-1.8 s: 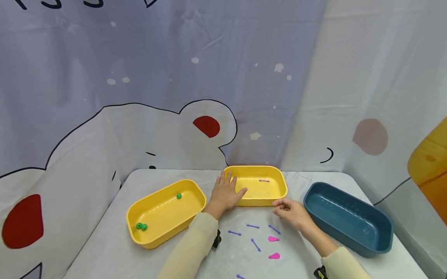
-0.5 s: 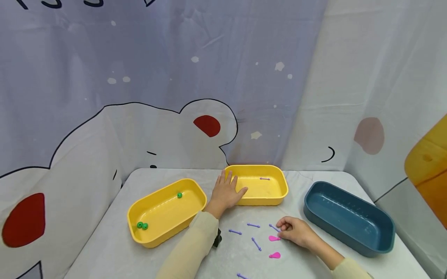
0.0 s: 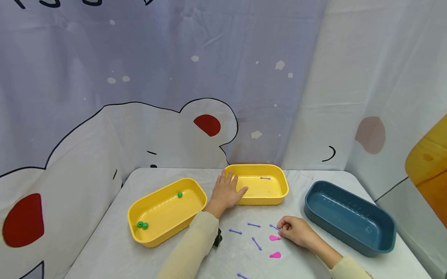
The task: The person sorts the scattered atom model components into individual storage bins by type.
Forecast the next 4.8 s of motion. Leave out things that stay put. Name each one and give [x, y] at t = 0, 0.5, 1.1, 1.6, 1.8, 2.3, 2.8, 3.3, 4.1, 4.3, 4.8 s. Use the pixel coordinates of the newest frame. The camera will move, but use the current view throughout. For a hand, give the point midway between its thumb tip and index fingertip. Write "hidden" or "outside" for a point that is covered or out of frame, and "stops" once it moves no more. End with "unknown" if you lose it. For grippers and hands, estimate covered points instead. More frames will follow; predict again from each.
purple plastic bond rod: [275, 227] [275, 225] [274, 214] [273, 202] [269, 197] [264, 186] [264, 176] [265, 173] [263, 181] stops
right hand: [276, 230] [277, 228] [274, 213] [271, 201] [269, 196] [265, 186] [263, 175] [263, 171] [265, 171] [264, 176] [263, 190]

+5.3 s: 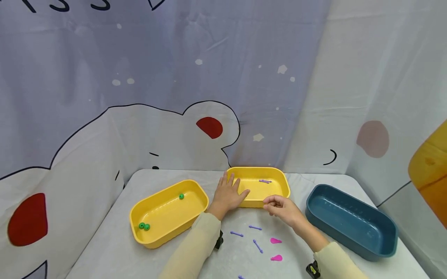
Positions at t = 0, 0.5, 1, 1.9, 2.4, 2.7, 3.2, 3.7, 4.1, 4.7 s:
purple plastic bond rod: [255, 227] [255, 227] [255, 227] [255, 227] [255, 227] [255, 228] [259, 222] [261, 212] [262, 202] [261, 191]
right hand: [261, 203] [260, 211] [257, 219] [256, 226] [256, 228] [256, 228] [260, 222] [261, 210] [262, 201] [262, 190]

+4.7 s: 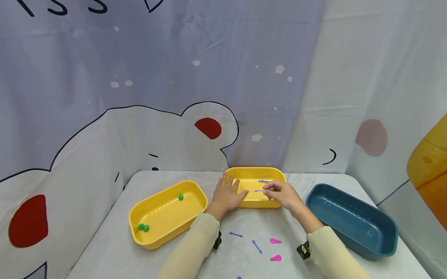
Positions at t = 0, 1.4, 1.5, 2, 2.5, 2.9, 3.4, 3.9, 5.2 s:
right hand: [261, 190] [260, 175] [260, 175] [258, 182] [253, 197] [248, 211] [243, 222] [238, 232] [241, 232]

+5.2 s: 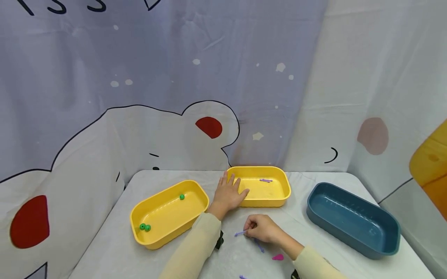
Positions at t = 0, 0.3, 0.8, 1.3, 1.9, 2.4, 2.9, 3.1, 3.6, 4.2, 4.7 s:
purple plastic bond rod: [240, 233] [242, 230] [244, 224] [249, 216] [254, 201] [256, 189] [259, 181] [260, 179] [261, 175] [263, 183] hidden
right hand: [243, 231] [245, 229] [248, 222] [251, 215] [257, 200] [258, 189] [259, 180] [260, 177] [261, 173] [261, 171] [260, 181]

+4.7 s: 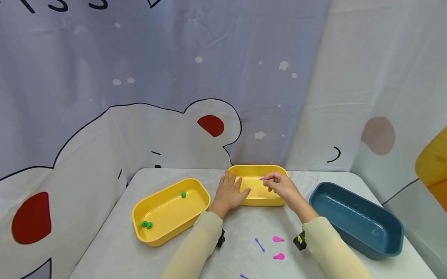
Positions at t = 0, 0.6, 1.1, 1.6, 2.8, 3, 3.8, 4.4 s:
purple plastic bond rod: [260, 245] [260, 245] [260, 245] [260, 245] [260, 243] [258, 245] [259, 235] [261, 222]
right hand: [261, 180] [259, 198] [260, 214] [261, 234] [260, 249] [260, 249] [262, 236] [262, 221]

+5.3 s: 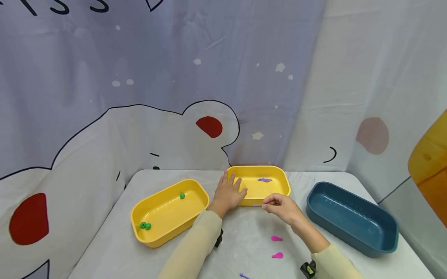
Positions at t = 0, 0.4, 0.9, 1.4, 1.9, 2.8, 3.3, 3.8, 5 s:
purple plastic bond rod: [258, 206] [259, 196] [256, 185] [256, 178] [255, 173] [253, 181] stops
right hand: [260, 204] [260, 195] [257, 185] [257, 178] [255, 173] [257, 172] [257, 176] [261, 191] [257, 233]

